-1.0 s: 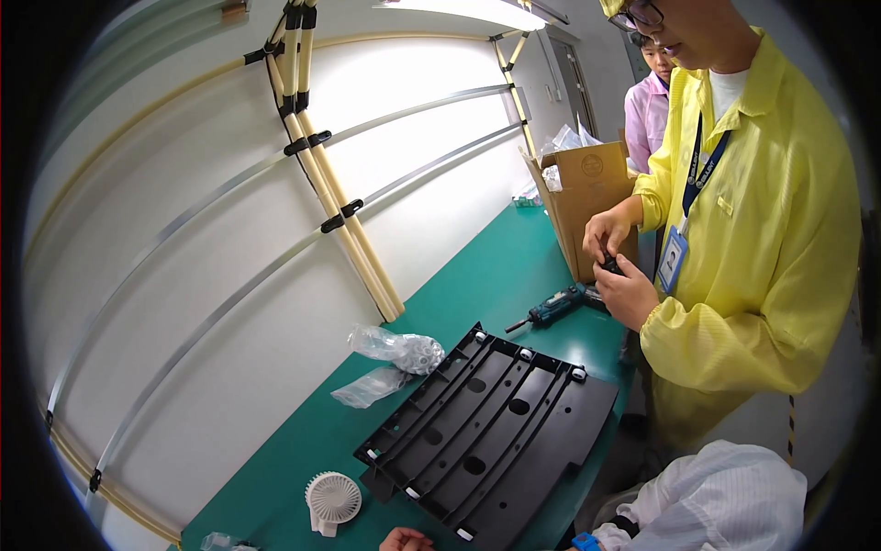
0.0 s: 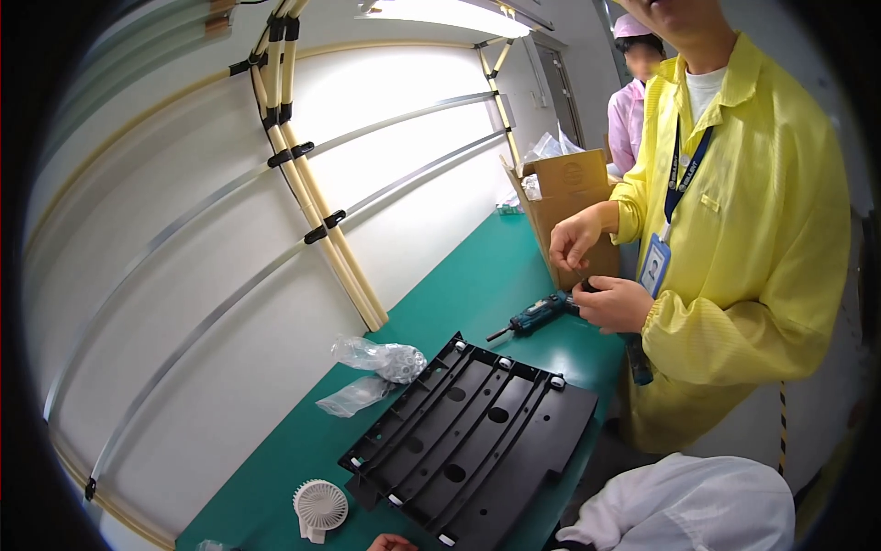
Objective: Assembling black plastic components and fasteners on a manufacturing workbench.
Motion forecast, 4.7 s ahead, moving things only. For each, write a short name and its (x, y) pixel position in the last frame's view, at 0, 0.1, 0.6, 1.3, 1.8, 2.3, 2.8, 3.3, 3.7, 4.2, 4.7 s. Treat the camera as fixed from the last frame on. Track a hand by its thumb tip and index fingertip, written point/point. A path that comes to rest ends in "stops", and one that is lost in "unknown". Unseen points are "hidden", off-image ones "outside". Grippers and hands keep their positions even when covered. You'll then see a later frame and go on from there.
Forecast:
left hand: (405, 544)/(410, 542) (405, 541)/(411, 540) (405, 541)/(410, 538) (410, 538)/(415, 538) (407, 540)/(411, 539) outside outside outside (412, 539)/(417, 537) (416, 533)/(420, 528) (414, 535)/(417, 529)

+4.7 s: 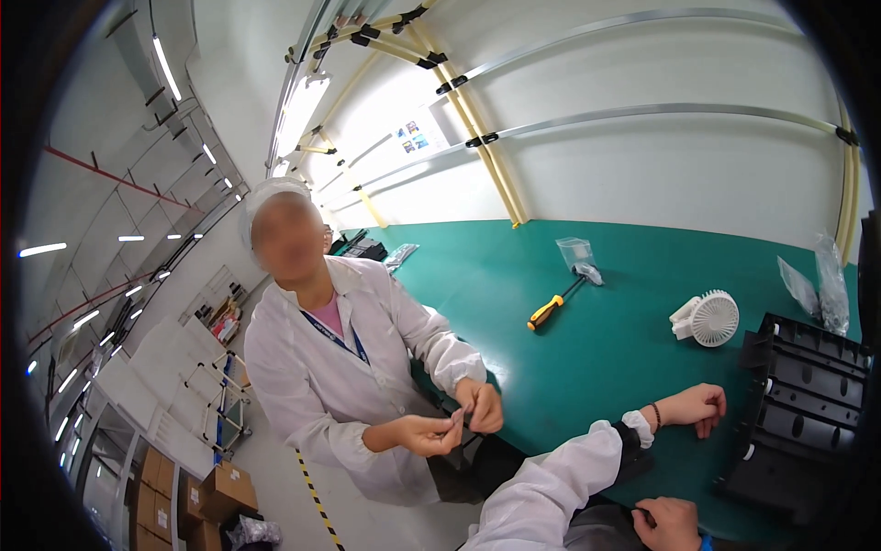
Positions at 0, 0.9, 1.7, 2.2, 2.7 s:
left hand: (713, 413)/(718, 412) (467, 468)/(437, 453) (668, 413)/(675, 409) (692, 394)/(696, 394) (693, 407)/(696, 407)
right hand: (639, 514)/(642, 506) (640, 511)/(642, 507) (624, 535)/(630, 526) (622, 527)/(630, 521) (620, 528)/(628, 523)

